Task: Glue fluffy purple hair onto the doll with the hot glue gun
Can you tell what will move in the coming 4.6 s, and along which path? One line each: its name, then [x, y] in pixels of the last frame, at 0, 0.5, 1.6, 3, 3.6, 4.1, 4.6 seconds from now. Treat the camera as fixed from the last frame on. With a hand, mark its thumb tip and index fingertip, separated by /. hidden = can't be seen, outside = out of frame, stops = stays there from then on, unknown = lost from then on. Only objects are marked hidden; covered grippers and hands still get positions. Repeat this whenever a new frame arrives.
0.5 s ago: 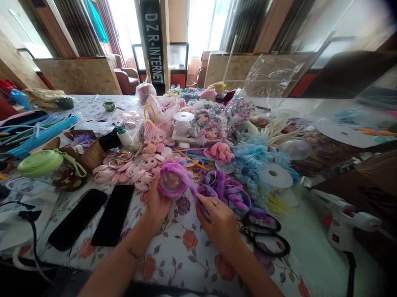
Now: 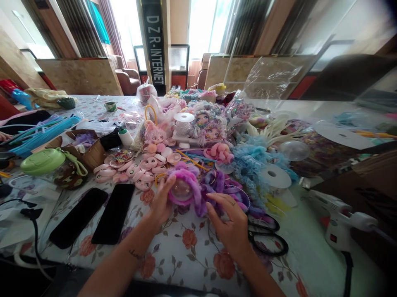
doll head with purple fluffy hair: [182, 186] [191, 195] [188, 196] [191, 204] stops
fluffy purple yarn strand: [201, 200] [202, 217] [199, 210] [207, 212] [207, 215] [205, 215] [211, 210]
left hand: [174, 175]/[173, 175] [198, 205]/[186, 184] [185, 183]/[183, 179] [194, 194]/[187, 186] [182, 178]/[184, 183] [193, 196]/[188, 185] [186, 184]/[184, 183]
right hand: [209, 201]/[206, 196] [199, 195]/[197, 193] [202, 209]/[199, 213] [211, 195]/[208, 201] [212, 215]/[208, 215] [209, 209]/[203, 210] [219, 193]/[215, 199]

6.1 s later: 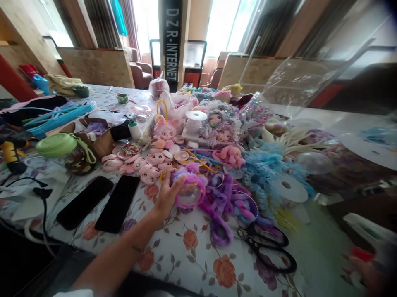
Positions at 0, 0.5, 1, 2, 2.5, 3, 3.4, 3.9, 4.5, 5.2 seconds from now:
white hot glue gun: hidden hidden hidden [222, 234] [228, 232] [222, 235] [222, 236] [223, 236] [225, 237] [230, 237]

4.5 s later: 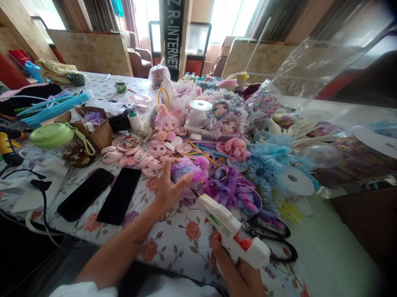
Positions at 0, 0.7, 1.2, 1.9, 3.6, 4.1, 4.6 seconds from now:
doll head with purple fluffy hair: [189, 175] [189, 175] [189, 175] [189, 176] [186, 176] [181, 171] hidden
fluffy purple yarn strand: [221, 191] [221, 191] [221, 191] [221, 191] [221, 191] [216, 194] [184, 221]
white hot glue gun: [231, 231] [237, 231] [231, 233] [236, 230] hidden [371, 246] [371, 246]
left hand: [189, 173]/[181, 164] [190, 172]/[181, 164] [190, 174]/[181, 164] [191, 174]/[181, 164] [181, 165]/[179, 161] [177, 161]/[174, 156] unknown

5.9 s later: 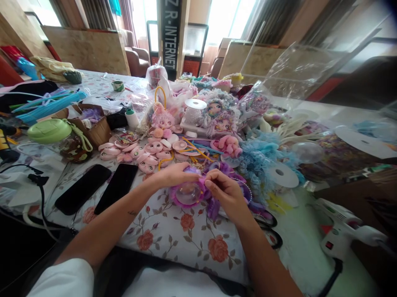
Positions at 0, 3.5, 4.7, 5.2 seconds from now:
doll head with purple fluffy hair: [187, 188] hidden [194, 186] [197, 179]
fluffy purple yarn strand: [213, 198] [210, 200] [219, 187] [223, 177]
right hand: [205, 179]/[206, 186] [208, 175]/[206, 178] [198, 191]/[203, 191] [208, 183]/[210, 179]

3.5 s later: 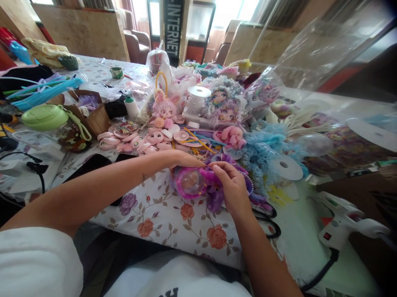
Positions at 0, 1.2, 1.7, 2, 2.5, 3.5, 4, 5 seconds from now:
fluffy purple yarn strand: [214, 190] [214, 180] [219, 174] [216, 176] [215, 175] [215, 178] stops
right hand: [211, 165]/[209, 169] [200, 182]/[205, 181] [210, 174]/[212, 170] [199, 177]/[210, 167] [211, 175]/[210, 167] [202, 176]/[208, 168] [204, 175]/[208, 168] [198, 176]/[206, 167]

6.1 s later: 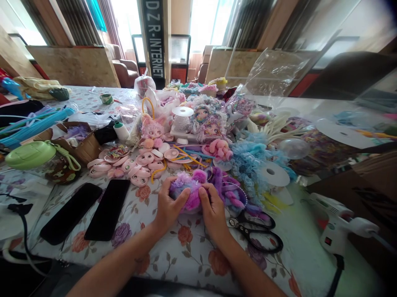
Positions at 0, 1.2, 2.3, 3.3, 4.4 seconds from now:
doll head with purple fluffy hair: [188, 191] [193, 190] [193, 192] [194, 195] [185, 183]
fluffy purple yarn strand: [206, 196] [210, 207] [210, 207] [211, 209] [203, 202]
left hand: [187, 187]/[180, 181] [197, 201]/[187, 178] [192, 194]/[188, 178] [191, 199]/[189, 180] [183, 186]/[178, 174]
right hand: [201, 188]/[197, 189] [203, 189]/[201, 184] [212, 183]/[202, 188] [210, 184]/[205, 192] [197, 194]/[193, 195]

